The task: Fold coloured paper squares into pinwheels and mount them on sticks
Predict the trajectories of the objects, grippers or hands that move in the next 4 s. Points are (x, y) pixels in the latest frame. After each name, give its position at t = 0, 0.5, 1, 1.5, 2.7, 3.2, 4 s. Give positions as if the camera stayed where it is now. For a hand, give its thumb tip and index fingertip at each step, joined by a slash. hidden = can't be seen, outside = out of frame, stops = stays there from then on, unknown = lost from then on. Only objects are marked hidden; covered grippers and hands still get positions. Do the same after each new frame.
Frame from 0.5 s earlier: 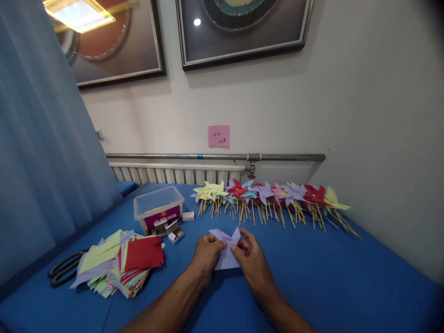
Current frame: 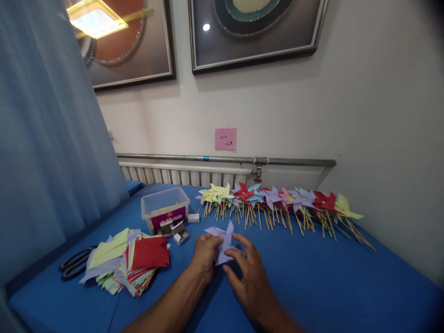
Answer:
left hand: (225, 238)/(219, 240) (228, 240)/(224, 240) (230, 241)/(227, 241) (231, 241)/(225, 245) (234, 242)/(229, 245) (233, 241)/(229, 246) (231, 240)/(224, 246)
right hand: (230, 262)/(225, 252) (236, 263)/(230, 245) (236, 249)/(232, 252) (237, 248)/(238, 258) (237, 246)/(237, 256) (236, 247)/(235, 256) (235, 250)/(233, 256)

